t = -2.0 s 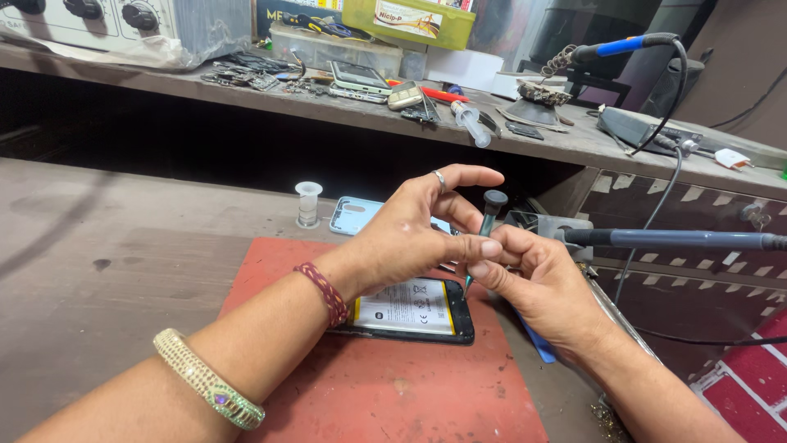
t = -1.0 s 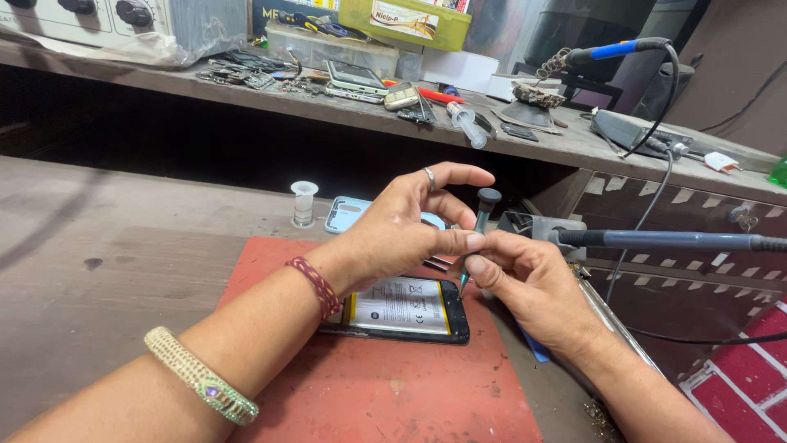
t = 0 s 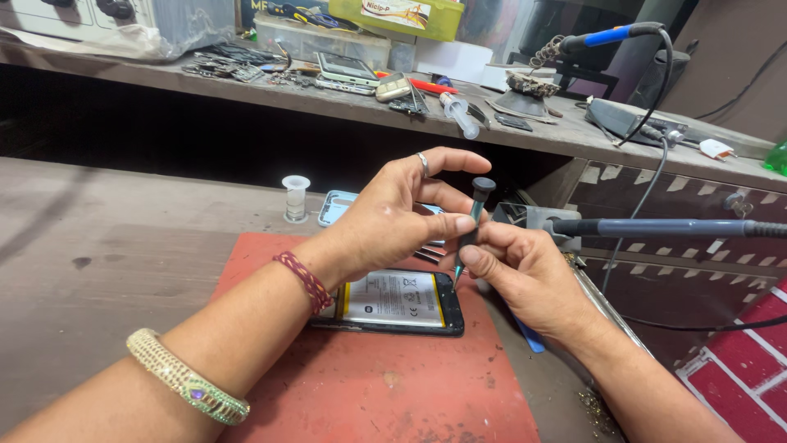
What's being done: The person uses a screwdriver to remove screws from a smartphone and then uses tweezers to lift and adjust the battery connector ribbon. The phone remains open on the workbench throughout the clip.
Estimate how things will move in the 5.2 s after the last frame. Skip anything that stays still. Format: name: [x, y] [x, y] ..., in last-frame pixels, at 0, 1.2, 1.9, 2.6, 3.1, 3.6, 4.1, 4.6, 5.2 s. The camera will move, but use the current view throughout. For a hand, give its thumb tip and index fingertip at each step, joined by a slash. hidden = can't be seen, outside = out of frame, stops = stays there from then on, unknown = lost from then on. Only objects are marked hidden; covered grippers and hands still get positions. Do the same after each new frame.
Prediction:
black and teal precision screwdriver: [470, 230] [468, 231] [467, 232] [463, 230] [465, 231] [479, 223] [464, 211] [457, 220] [461, 219]
left hand: [475, 224]/[487, 167] [466, 237]/[481, 187] [475, 244]/[469, 226] [472, 248]/[478, 214] [456, 235]/[481, 201] [445, 213]/[461, 160] [437, 237]/[451, 214] [435, 264]/[451, 250] [432, 267]/[449, 256]
right hand: [464, 250]/[445, 246] [460, 258]/[451, 249] [459, 263]/[445, 239] [453, 263]/[445, 259] [462, 258]/[442, 238] [464, 252]/[463, 241] [455, 241]/[445, 233] [449, 249]/[436, 241] [454, 247]/[440, 238]

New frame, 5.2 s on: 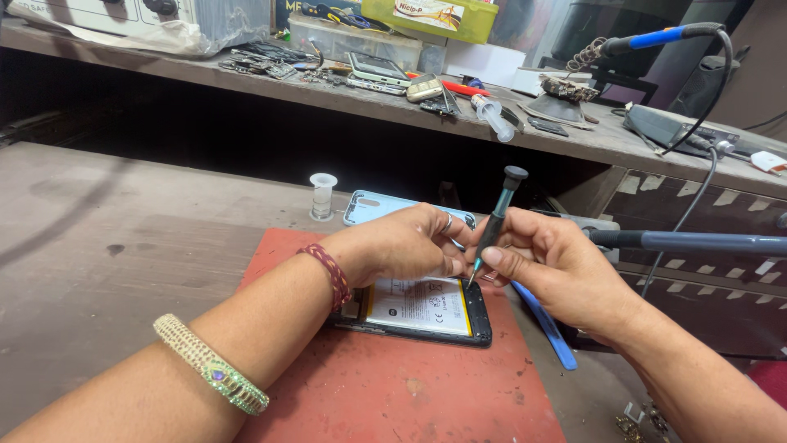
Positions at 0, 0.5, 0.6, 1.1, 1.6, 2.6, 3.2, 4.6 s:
left hand: [461, 273]/[479, 263] [463, 275]/[475, 268] [463, 274]/[477, 265] [462, 274]/[477, 265] [482, 244]/[513, 206] [491, 218]/[505, 211] [502, 241]/[489, 217] [499, 245]/[510, 220]
right hand: [486, 254]/[470, 244] [485, 256]/[469, 245] [485, 256]/[468, 243] [485, 260]/[468, 245] [480, 260]/[464, 240] [485, 253]/[474, 239] [483, 255]/[472, 241] [486, 253]/[464, 224]

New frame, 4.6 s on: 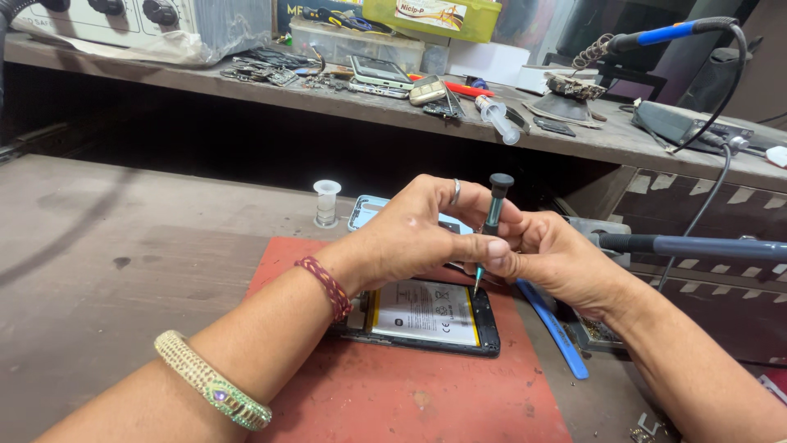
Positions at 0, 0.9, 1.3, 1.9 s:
black and teal precision screwdriver: [489, 230] [494, 223] [497, 226] [530, 293]
left hand: [501, 251]/[511, 225] [494, 220]/[505, 170] [481, 230]/[478, 231] [501, 283]/[506, 274]
right hand: [488, 258]/[465, 230] [488, 249]/[482, 245] [496, 247]/[491, 237] [531, 308]/[523, 294]

